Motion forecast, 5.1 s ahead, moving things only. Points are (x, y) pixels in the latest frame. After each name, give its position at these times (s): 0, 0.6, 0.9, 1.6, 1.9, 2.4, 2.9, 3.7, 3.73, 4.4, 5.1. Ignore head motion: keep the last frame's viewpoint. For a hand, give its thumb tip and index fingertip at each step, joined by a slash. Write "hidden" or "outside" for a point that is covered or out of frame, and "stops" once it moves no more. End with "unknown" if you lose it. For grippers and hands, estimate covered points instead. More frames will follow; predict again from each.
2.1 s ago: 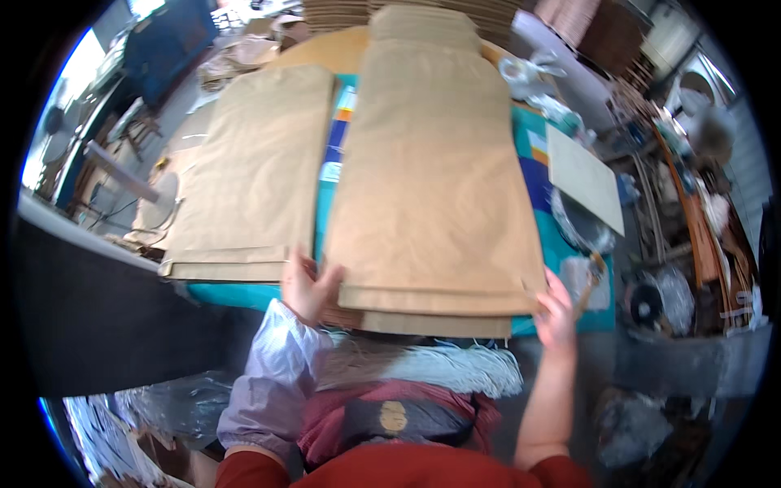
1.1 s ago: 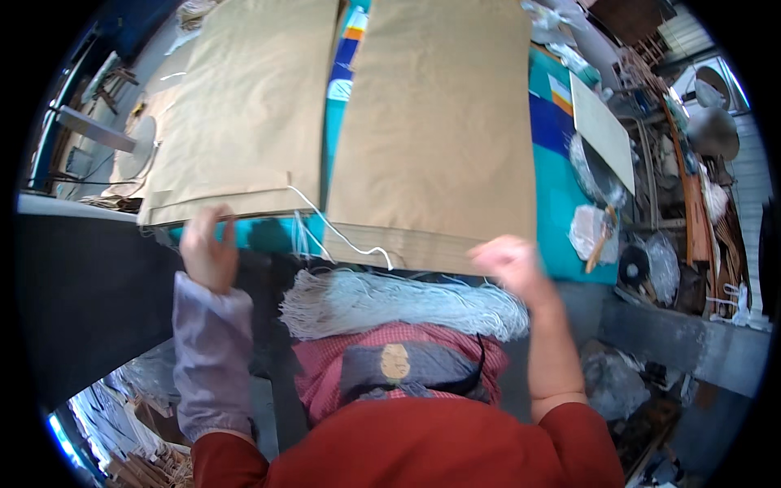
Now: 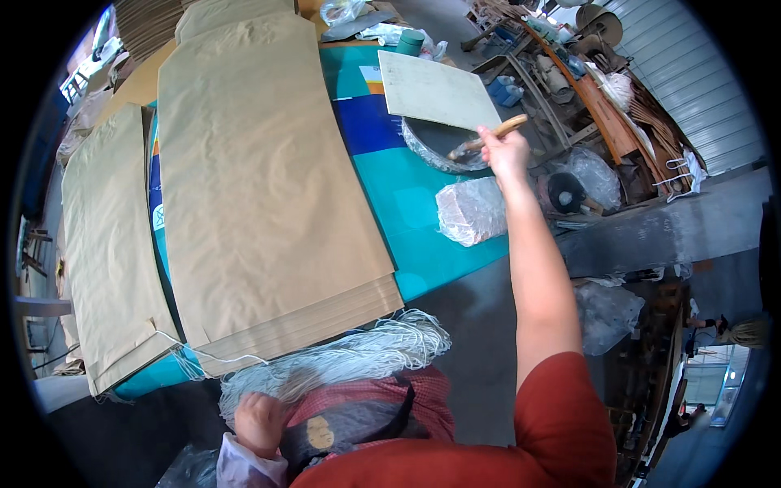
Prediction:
wooden-handled glue brush: (488, 137) (257, 315) (240, 307) (352, 248) (483, 209) (477, 220) stops
brown paper sack: (259, 171) (259, 171) (259, 171) (259, 171) (259, 171) (259, 171) (259, 171) (245, 188) (243, 189) (224, 193) (224, 193)
white string: hidden hidden hidden hidden (301, 379) (292, 400) (293, 285) hidden hidden hidden hidden
left hand: (280, 408)/(277, 411) (228, 381)/(225, 368) (236, 369)/(232, 357) (226, 365)/(225, 358) (227, 378)/(227, 380) (178, 387)/(178, 379) (203, 322)/(201, 318) (214, 313)/(213, 309) (214, 313)/(214, 309) (272, 329)/(236, 287) (205, 314)/(188, 293)
right hand: (479, 126)/(485, 134) (259, 321)/(252, 310) (234, 317)/(232, 310) (357, 235)/(363, 240) (485, 225)/(478, 205) (402, 321)/(394, 317) (382, 257)/(389, 255) (348, 252)/(357, 253) (347, 252)/(358, 252) (284, 317)/(283, 267) (369, 247)/(386, 226)

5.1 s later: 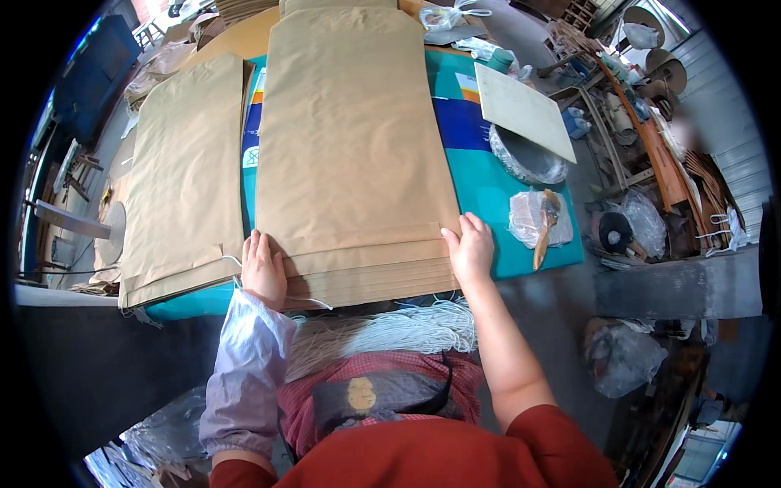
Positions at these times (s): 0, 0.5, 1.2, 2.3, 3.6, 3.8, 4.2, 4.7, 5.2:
wooden-handled glue brush: (545, 228) (545, 228) (545, 228) (556, 234) (464, 205) (409, 229) (483, 200) (540, 218) (540, 218)
brown paper sack: (351, 134) (347, 130) (197, 168) (186, 177) stops
white string: hidden hidden hidden hidden hidden hidden hidden (359, 351) (372, 238)
left hand: (274, 256)/(263, 233) (278, 257)/(264, 234) (135, 276)/(138, 284) (323, 361)/(324, 361) (290, 297)/(289, 287) (289, 299)/(288, 287) (289, 298)/(288, 291) (300, 361)/(298, 362) (278, 252)/(278, 245)
right hand: (446, 232)/(464, 216) (452, 223)/(464, 214) (305, 234)/(300, 213) (548, 234)/(549, 227) (446, 193)/(449, 199) (403, 225)/(408, 227) (485, 196)/(482, 192) (422, 331)/(411, 326) (455, 230)/(457, 230)

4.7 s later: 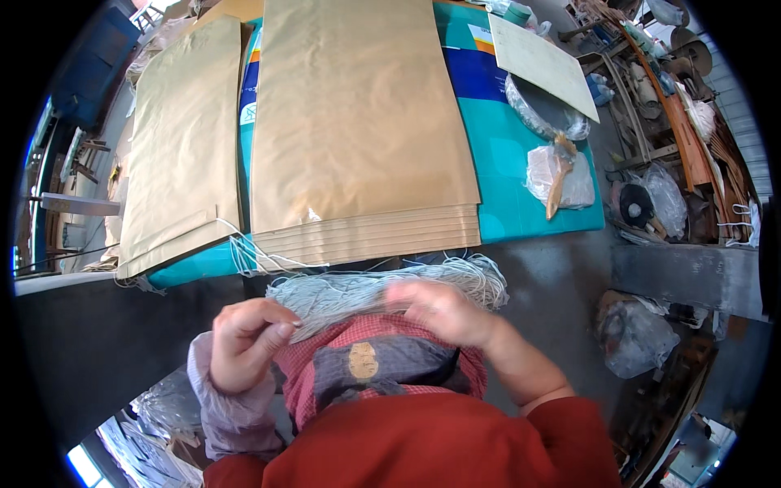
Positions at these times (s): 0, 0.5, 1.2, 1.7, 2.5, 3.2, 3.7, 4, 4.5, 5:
wooden-handled glue brush: (559, 176) (559, 176) (559, 176) (559, 176) (559, 176) (559, 176) (559, 176) (559, 176) (559, 176) (577, 116)
brown paper sack: (360, 104) (360, 104) (360, 104) (351, 105) (355, 101) (349, 91) (176, 122) (175, 149) (182, 147) (182, 147)
white string: (354, 312) (375, 190) (366, 192) (370, 194) hidden hidden hidden hidden hidden hidden
left hand: (287, 324)/(286, 325) (276, 208)/(276, 202) (282, 224)/(299, 205) (307, 250)/(297, 205) (337, 235)/(299, 189) (286, 226)/(280, 230) (132, 251)/(135, 259) (154, 245)/(138, 232) (278, 221)/(253, 189) (262, 212)/(247, 185)
right hand: (426, 292)/(414, 286) (466, 184)/(468, 183) (458, 201)/(445, 165) (452, 193)/(450, 188) (374, 219)/(396, 171) (498, 199)/(493, 178) (281, 187)/(275, 165) (239, 221)/(250, 189) (571, 205)/(562, 170) (569, 107)/(574, 114)

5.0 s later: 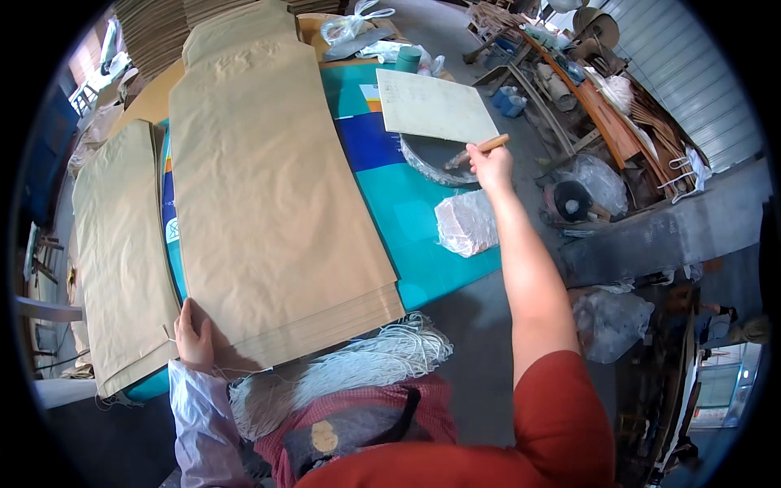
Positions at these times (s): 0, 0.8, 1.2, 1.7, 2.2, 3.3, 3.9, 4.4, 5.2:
wooden-handled glue brush: (476, 151) (445, 200) (248, 324) (257, 309) (355, 257) (470, 234) stops
brown paper sack: (271, 183) (271, 183) (271, 183) (271, 183) (271, 183) (271, 183) (259, 210) (261, 205) (257, 182)
left hand: (205, 321)/(187, 298) (285, 404)/(280, 395) (274, 413)/(272, 412) (251, 369)/(245, 359) (241, 368)/(238, 362) (222, 325)/(219, 321) (227, 340)/(233, 321) (221, 314)/(208, 305) (215, 325)/(192, 300)
right hand: (467, 144)/(473, 149) (454, 186)/(456, 188) (249, 333)/(239, 320) (254, 309)/(258, 307) (348, 251)/(356, 254) (380, 263)/(383, 259) (364, 278)/(360, 267) (356, 252)/(356, 238) (383, 253)/(388, 234)

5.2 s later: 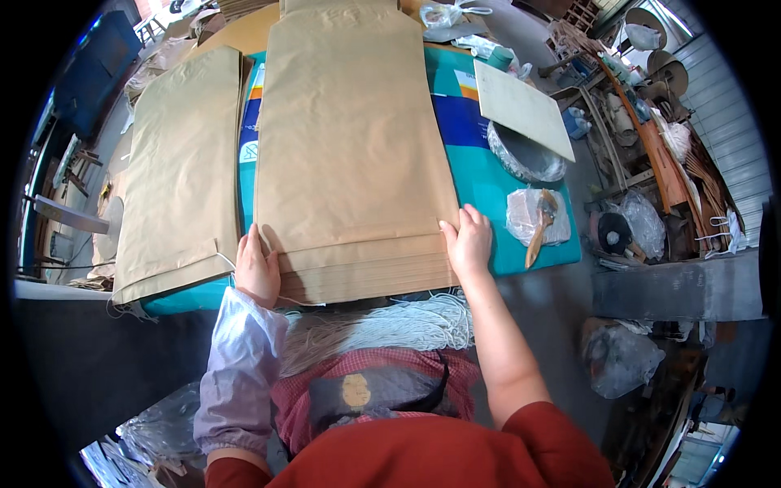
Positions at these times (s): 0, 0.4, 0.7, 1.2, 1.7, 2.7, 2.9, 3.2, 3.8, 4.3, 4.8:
wooden-handled glue brush: (541, 227) (541, 227) (541, 227) (541, 227) (541, 227) (324, 231) (338, 235) (433, 224) (369, 238) (451, 213) (543, 217)
brown paper sack: (351, 128) (335, 148) (211, 163) (175, 183) stops
left hand: (269, 254)/(252, 223) (267, 271)/(241, 235) (151, 284)/(127, 264) (215, 277)/(210, 253) (295, 287)/(290, 264) (293, 324)/(290, 319) (303, 302)/(297, 288) (299, 303)/(296, 290) (296, 299)/(291, 285) (295, 300)/(291, 288) (311, 379)/(309, 381)
right hand: (453, 226)/(462, 209) (460, 241)/(455, 220) (332, 227)/(327, 203) (283, 315)/(265, 282) (535, 242)/(527, 224) (309, 228)/(312, 234) (328, 223)/(343, 235) (430, 211)/(441, 222) (357, 236)/(363, 237) (445, 205)/(446, 202) (450, 295)/(449, 265)

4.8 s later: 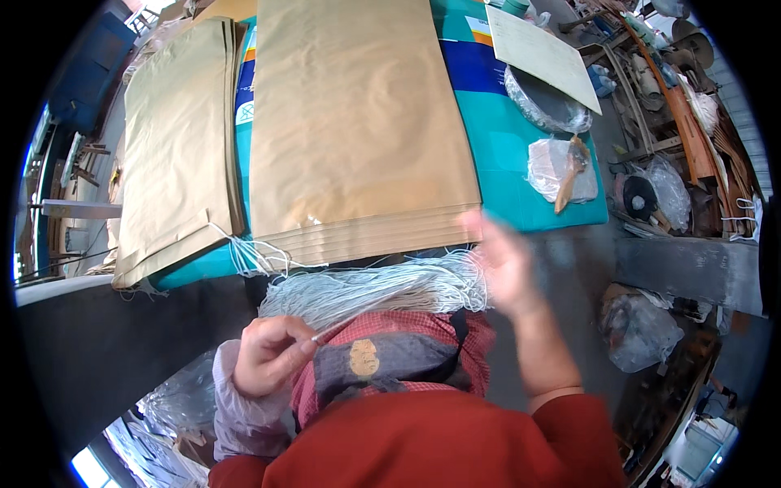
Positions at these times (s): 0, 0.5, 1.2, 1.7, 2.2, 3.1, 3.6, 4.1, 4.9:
brown paper sack: (356, 104) (356, 104) (356, 104) (356, 104) (356, 95) (355, 80) (344, 91) (166, 140) (183, 135)
white string: (384, 299) (376, 194) (378, 195) (387, 193) hidden hidden hidden hidden hidden
left hand: (312, 346)/(310, 348) (248, 217)/(249, 214) (279, 223)/(289, 201) (289, 223)/(302, 208) (292, 203)/(289, 200) (282, 207)/(272, 182) (286, 225)/(287, 239) (127, 248)/(127, 255) (296, 238)/(259, 204)
right hand: (470, 254)/(470, 220) (495, 193)/(491, 185) (456, 197)/(477, 196) (462, 193)/(479, 183) (444, 178)/(451, 172) (470, 178)/(483, 162) (499, 184)/(494, 165) (265, 175)/(262, 154) (580, 195)/(573, 180)

